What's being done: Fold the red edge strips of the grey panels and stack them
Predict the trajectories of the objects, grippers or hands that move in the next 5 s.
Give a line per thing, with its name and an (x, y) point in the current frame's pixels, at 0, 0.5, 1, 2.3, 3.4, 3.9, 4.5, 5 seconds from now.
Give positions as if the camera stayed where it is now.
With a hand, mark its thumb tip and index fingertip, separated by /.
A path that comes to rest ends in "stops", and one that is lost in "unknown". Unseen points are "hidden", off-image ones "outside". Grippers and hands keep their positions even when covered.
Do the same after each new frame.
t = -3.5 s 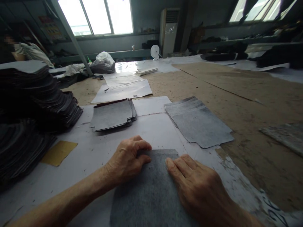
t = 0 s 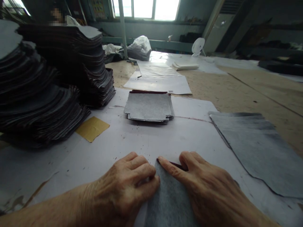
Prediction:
grey panel with red edge: (182, 202) outside hidden outside outside hidden hidden hidden
left hand: (146, 194)/(163, 186) (142, 189)/(166, 188) (224, 185)/(238, 183) (224, 200)/(252, 193) unknown
right hand: (194, 181)/(162, 159) (218, 207)/(194, 182) outside/(246, 200) (292, 218)/(262, 192) (227, 207)/(220, 201) outside/(238, 220) outside (285, 182)/(286, 200)

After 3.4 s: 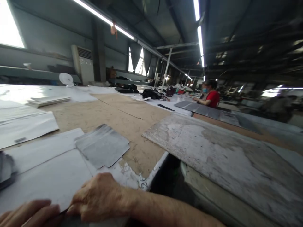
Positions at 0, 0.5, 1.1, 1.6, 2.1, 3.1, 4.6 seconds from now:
grey panel with red edge: (71, 221) (67, 220) (62, 219) (47, 223) (41, 217) outside outside
grey panel with red edge: (104, 147) (104, 147) (104, 147) (104, 147) (104, 147) (104, 147) (106, 139)
right hand: (71, 212)/(71, 212) outside/(64, 220) (86, 165)/(90, 172) (79, 168)/(89, 174) (78, 168)/(93, 172) outside (108, 150)/(101, 149)

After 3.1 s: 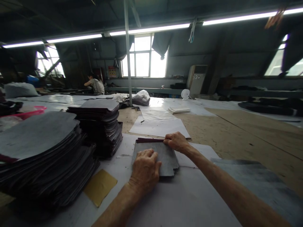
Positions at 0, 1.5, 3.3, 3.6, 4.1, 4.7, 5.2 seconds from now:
grey panel with red edge: (256, 184) (283, 207) outside outside outside outside outside
left hand: (158, 160)/(159, 155) (216, 221)/(231, 217) outside outside outside outside outside
right hand: (163, 141)/(164, 139) outside/(283, 225) unknown

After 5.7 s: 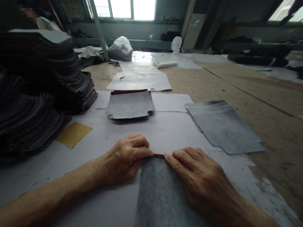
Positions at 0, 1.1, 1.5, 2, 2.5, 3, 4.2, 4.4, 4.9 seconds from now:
grey panel with red edge: (173, 197) (168, 191) (165, 190) (168, 201) (188, 205) (193, 196) (189, 193) (188, 195) (189, 200)
left hand: (144, 153)/(155, 157) (141, 190)/(150, 178) (139, 193)/(151, 175) (138, 188)/(152, 180) (168, 171)/(180, 161) (194, 162)/(208, 162) (198, 170)/(213, 165) (193, 169)/(210, 166) (178, 169)/(199, 164)
right hand: (179, 166)/(164, 157) (163, 162)/(147, 153) (163, 163)/(145, 154) (177, 167)/(160, 158) (235, 188)/(214, 175) (232, 184)/(214, 165) (231, 179)/(214, 160) (234, 181)/(211, 161) (236, 169)/(218, 159)

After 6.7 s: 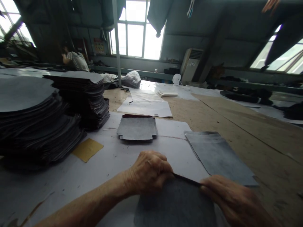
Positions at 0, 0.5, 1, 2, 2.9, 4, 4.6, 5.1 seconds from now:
grey panel with red edge: (175, 204) (170, 170) (164, 161) (139, 127) stops
grey panel with red edge: (219, 158) (219, 158) (219, 158) (219, 158) (219, 158) (228, 152) (239, 176) (259, 217)
left hand: (172, 175)/(170, 179) (156, 154)/(160, 156) (145, 137)/(150, 141) (125, 124)/(125, 115) (139, 132)/(137, 124) (209, 157)/(206, 155) (206, 158)/(203, 152) (196, 149)/(193, 155)

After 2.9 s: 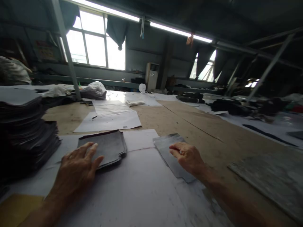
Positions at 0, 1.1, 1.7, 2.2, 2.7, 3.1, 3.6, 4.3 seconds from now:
grey panel with red edge: (174, 154) (191, 152) (201, 174) (221, 218) outside outside outside outside
left hand: (102, 156)/(99, 146) (174, 160)/(172, 159) (172, 162)/(169, 157) (162, 158)/(161, 163) (143, 214)/(145, 196) (145, 211)/(149, 200) (136, 210)/(149, 211) (133, 208)/(147, 208)
right hand: (170, 151)/(168, 149) (187, 161)/(182, 162) unknown

